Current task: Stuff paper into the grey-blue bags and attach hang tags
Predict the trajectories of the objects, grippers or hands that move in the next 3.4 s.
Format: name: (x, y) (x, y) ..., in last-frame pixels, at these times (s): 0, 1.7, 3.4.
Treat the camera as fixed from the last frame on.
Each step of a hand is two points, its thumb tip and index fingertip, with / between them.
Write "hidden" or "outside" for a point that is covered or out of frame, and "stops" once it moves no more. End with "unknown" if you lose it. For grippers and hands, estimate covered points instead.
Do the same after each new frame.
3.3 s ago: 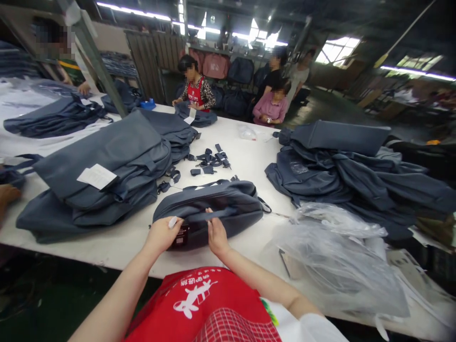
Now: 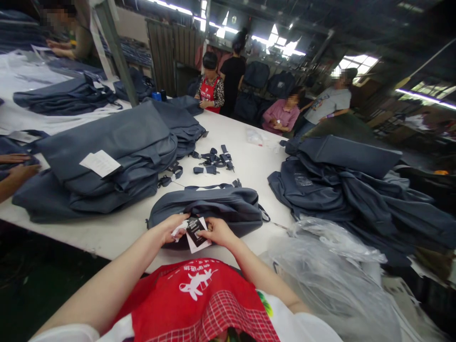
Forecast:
crumpled white paper: (179, 229) (188, 219) hidden
black and white hang tags: (197, 234) (206, 221) (193, 242)
left hand: (192, 214)/(193, 220) (193, 211)/(194, 207) (165, 264)/(157, 264)
right hand: (197, 235)/(200, 226) (206, 256)/(198, 238) (214, 201)/(216, 185)

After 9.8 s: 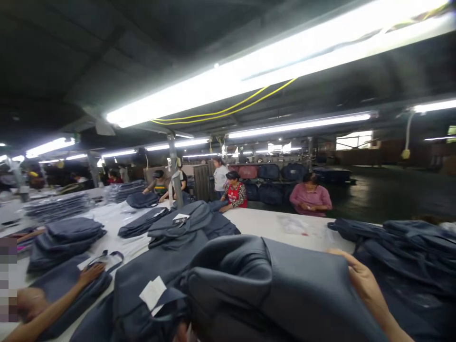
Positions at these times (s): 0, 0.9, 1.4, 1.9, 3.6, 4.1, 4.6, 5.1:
grey-blue bag: hidden (269, 329) outside outside hidden hidden outside outside

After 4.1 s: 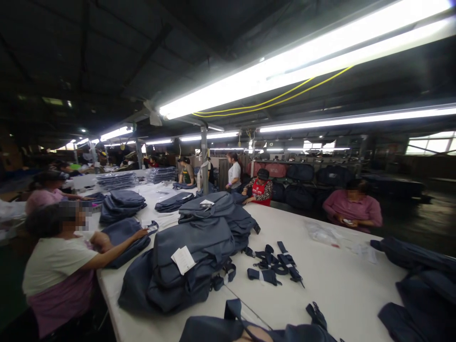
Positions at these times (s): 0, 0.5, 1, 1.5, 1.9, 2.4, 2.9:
grey-blue bag: hidden outside outside outside outside outside (263, 334)
crumpled white paper: hidden outside outside outside outside outside (220, 341)

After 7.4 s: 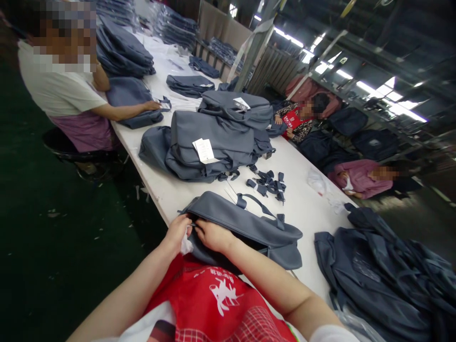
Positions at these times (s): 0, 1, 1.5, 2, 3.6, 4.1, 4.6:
grey-blue bag: (242, 235) (238, 230) (237, 228) (247, 231) (284, 250) (255, 227) (248, 226)
crumpled white paper: (186, 242) (180, 219) (170, 214) (215, 211) (278, 245) (227, 221) (175, 196)
left hand: (194, 222)/(195, 221) (184, 216)/(185, 217) (185, 213)/(185, 211) (221, 209)/(223, 204) (284, 248)/(279, 239) unknown
right hand: (196, 228)/(193, 225) (187, 215)/(187, 219) (215, 231)/(214, 220) unknown

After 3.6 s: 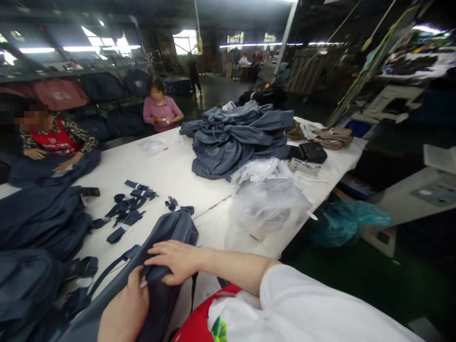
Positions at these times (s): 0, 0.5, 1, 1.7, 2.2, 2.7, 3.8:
grey-blue bag: (146, 280) outside outside (107, 332) outside outside outside
crumpled white paper: (143, 283) outside outside outside outside outside outside
right hand: (164, 275)/(148, 259) (136, 269)/(136, 259) (141, 270)/(139, 264) outside outside outside outside

